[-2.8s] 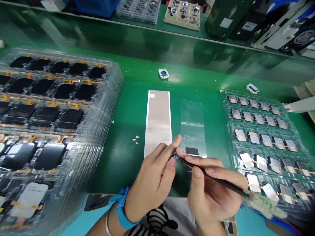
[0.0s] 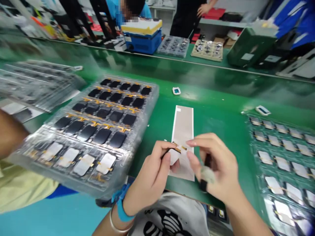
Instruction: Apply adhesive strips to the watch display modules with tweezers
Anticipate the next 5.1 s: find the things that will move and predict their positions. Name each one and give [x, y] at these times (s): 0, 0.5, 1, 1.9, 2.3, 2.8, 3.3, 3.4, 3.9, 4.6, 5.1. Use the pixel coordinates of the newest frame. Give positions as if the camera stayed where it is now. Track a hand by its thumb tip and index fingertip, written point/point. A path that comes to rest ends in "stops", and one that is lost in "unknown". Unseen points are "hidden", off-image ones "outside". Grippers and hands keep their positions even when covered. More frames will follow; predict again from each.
black tweezers with wrapped handle: [206, 172] [178, 168] [184, 136] [199, 146] [199, 152] [200, 139] [214, 149] [213, 149] [210, 149] [242, 161] [235, 166]
watch display module: [172, 155] [171, 145] [168, 151] [173, 149] [176, 150] [177, 151] [187, 168] [187, 168] [186, 168] [184, 155] [192, 151]
small grey adhesive strip: hidden hidden hidden hidden hidden hidden hidden hidden [185, 150] [198, 153] [189, 154]
left hand: [168, 157]/[175, 153] [173, 146]/[176, 145] [171, 152]/[173, 154] [174, 152]/[173, 151] [176, 152]/[173, 151] [176, 153]/[173, 151] [182, 174]/[185, 178] [182, 174]/[185, 177] [182, 174]/[185, 176] [183, 158]/[182, 157] [183, 151]/[185, 151]
right hand: [190, 152]/[187, 147] [180, 146]/[176, 142] [174, 139]/[174, 142] [176, 150]/[177, 155] [179, 150]/[178, 155] [192, 143]/[185, 150] [194, 146]/[195, 150] [193, 146]/[195, 149] [192, 145]/[194, 149] [220, 153]/[225, 156] [209, 157]/[217, 159]

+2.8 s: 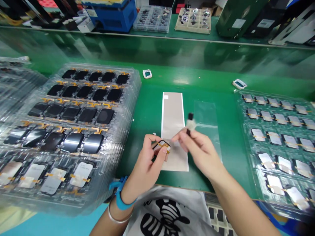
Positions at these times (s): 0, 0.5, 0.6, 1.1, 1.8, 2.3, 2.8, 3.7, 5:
black tweezers with wrapped handle: [189, 128] [206, 136] [204, 136] [201, 136] [236, 147] [228, 154] [227, 155] [267, 157] [278, 159]
watch display module: [161, 148] [177, 166] [177, 166] [176, 166] [166, 153] [174, 149] [173, 149] [203, 163] [202, 159]
small grey adhesive strip: hidden hidden hidden [175, 142] [187, 144] [177, 147] [176, 147] hidden hidden
left hand: [164, 147]/[162, 146] [174, 168]/[178, 170] [174, 167]/[177, 170] [174, 167]/[177, 169] [172, 151]/[172, 150] [171, 144]/[174, 144] [171, 144]/[175, 144] [205, 164]/[207, 164] [209, 159]/[213, 154]
right hand: [181, 134]/[174, 142] [184, 136]/[186, 139] [183, 136]/[186, 139] [182, 136]/[184, 139] [211, 141]/[217, 143] [200, 147]/[208, 149] [198, 148]/[207, 150] [232, 149]/[240, 151] [249, 151]/[259, 155]

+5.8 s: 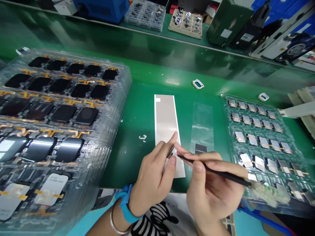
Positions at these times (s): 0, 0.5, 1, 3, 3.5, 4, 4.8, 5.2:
black tweezers with wrapped handle: [234, 178] [228, 178] [228, 179] hidden hidden [206, 184] [172, 154] [157, 132]
watch display module: [171, 152] [171, 152] [172, 152] outside outside outside stops
watch display module: outside outside outside outside outside [141, 196] [156, 160] [163, 168]

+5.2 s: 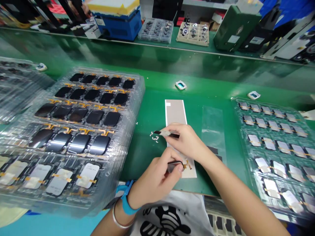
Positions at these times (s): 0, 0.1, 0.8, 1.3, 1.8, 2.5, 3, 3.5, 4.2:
black tweezers with wrapped handle: [168, 134] [180, 133] [193, 140] [190, 149] [220, 147] [205, 148] [204, 147] [233, 165] [227, 162]
watch display module: [175, 167] [169, 160] [166, 152] [165, 153] [178, 169] [182, 176] [180, 166] [177, 155] [177, 155]
small grey adhesive strip: hidden hidden hidden hidden hidden [176, 150] [174, 149] [183, 153] [180, 152]
left hand: [181, 165]/[180, 166] [174, 158]/[173, 157] [169, 151]/[167, 151] [170, 150]/[167, 152] [178, 170]/[182, 168] [179, 175]/[182, 177] [176, 176]/[181, 179] [175, 148]/[176, 149] [176, 151]/[177, 149]
right hand: [166, 136]/[161, 137] [165, 139]/[166, 142] [171, 148]/[172, 154] [170, 149]/[174, 155] [202, 147]/[198, 151] [186, 148]/[183, 150] [187, 145]/[189, 148] [210, 156]/[216, 158] [205, 154]/[211, 157]

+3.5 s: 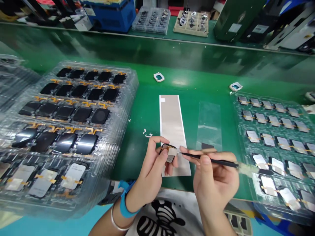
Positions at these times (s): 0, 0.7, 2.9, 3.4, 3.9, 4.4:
black tweezers with wrapped handle: [226, 164] [220, 161] hidden [235, 159] [240, 161] [178, 173]
watch display module: [24, 138] [24, 138] hidden hidden [8, 141] [154, 151]

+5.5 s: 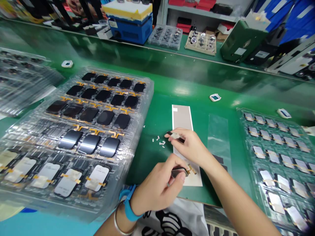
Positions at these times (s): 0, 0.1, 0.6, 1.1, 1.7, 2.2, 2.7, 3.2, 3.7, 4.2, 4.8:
black tweezers with wrapped handle: [177, 138] [192, 137] [202, 146] [201, 156] [237, 161] [235, 165] [251, 177] [243, 178] stops
watch display module: [180, 172] [174, 165] [171, 159] [171, 160] [191, 182] [199, 187] [187, 163] [193, 164] stops
left hand: [183, 173]/[186, 172] [176, 164]/[178, 163] [176, 159]/[173, 157] [175, 156]/[172, 157] [189, 180]/[195, 181] [195, 186]/[197, 191] [189, 161]/[190, 162] [191, 160]/[192, 159] [189, 159]/[190, 159] [192, 161]/[191, 160] [191, 163]/[188, 157]
right hand: [170, 139]/[168, 141] [171, 142]/[171, 146] [178, 153]/[179, 161] [176, 155]/[179, 161] [223, 158]/[213, 163] [214, 161]/[215, 163] [227, 168]/[236, 170] [223, 169]/[231, 173] [219, 168]/[228, 172] stops

